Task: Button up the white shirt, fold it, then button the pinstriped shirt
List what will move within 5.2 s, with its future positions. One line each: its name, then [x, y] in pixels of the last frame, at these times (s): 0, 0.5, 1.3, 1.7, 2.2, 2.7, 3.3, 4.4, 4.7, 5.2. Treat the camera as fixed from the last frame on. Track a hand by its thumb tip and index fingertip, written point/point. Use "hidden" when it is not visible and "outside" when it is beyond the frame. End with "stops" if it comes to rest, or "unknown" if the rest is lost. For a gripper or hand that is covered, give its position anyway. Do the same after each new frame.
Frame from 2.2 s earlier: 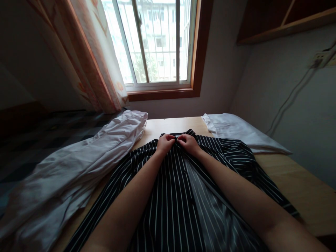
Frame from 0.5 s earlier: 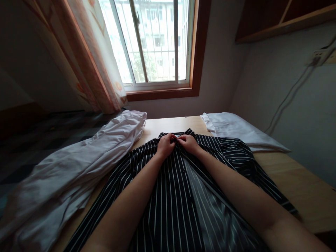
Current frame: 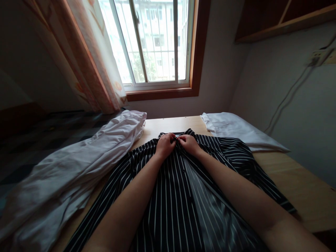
left hand: [174, 141]/[175, 138] [171, 145]/[173, 140] [171, 137]/[171, 142] [172, 143]/[171, 140] [172, 141]/[164, 135] [171, 137]/[166, 131] [172, 142]/[169, 139] [175, 147]/[176, 146] stops
right hand: [180, 140]/[175, 140] [182, 141]/[177, 141] [180, 143]/[175, 143] [191, 131]/[187, 130] [180, 141]/[184, 134] [179, 137]/[183, 131] unknown

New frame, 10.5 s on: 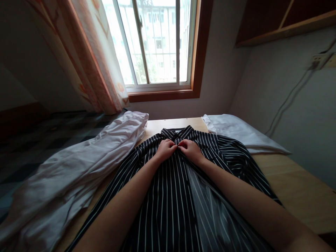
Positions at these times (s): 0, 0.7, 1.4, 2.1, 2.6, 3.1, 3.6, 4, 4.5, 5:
left hand: [176, 145]/[176, 148] [176, 146]/[176, 149] [174, 145]/[174, 142] [179, 148]/[179, 143] [177, 145]/[177, 141] [178, 148]/[177, 141] [179, 149]/[177, 141] [180, 147]/[177, 139] [180, 144]/[177, 136] [177, 144]/[176, 139]
right hand: [180, 147]/[178, 147] [180, 148]/[178, 146] [181, 148]/[178, 146] [182, 151]/[180, 151] [185, 167]/[188, 167] [181, 177]/[190, 184] [189, 143]/[192, 138] [189, 142]/[191, 136] [188, 139]/[189, 133] [184, 140]/[184, 142]

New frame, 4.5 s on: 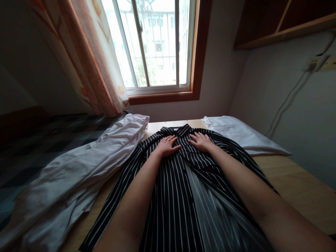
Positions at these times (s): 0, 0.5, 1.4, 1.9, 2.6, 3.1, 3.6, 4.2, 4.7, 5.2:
left hand: [181, 146]/[178, 138] [179, 146]/[177, 141] [179, 152]/[179, 153] [181, 154]/[179, 155] [180, 153]/[179, 155] [180, 153]/[180, 155] [180, 153]/[180, 156] [179, 148]/[179, 156] stops
right hand: [189, 141]/[190, 135] [186, 142]/[185, 144] [183, 150]/[181, 150] [183, 151]/[182, 151] [183, 151]/[182, 153] [183, 151]/[181, 153] [182, 153]/[181, 154] [181, 153]/[180, 154] [181, 154]/[180, 155] [181, 151]/[182, 155]

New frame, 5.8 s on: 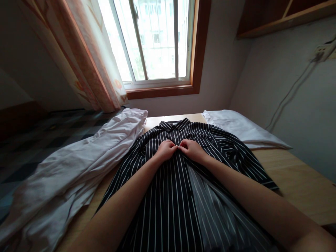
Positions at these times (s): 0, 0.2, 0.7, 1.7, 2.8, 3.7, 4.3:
black pinstriped shirt: [182, 178] [182, 178] [182, 178] [182, 179] [182, 178] [181, 177] [180, 168]
left hand: [176, 146]/[177, 150] [176, 145]/[177, 150] [177, 146]/[177, 151] [178, 148]/[177, 150] [181, 152]/[180, 142] unknown
right hand: [179, 147]/[180, 149] [178, 148]/[180, 149] [179, 149]/[180, 150] [180, 145]/[181, 149] [181, 146]/[183, 138] [181, 146]/[183, 138] unknown

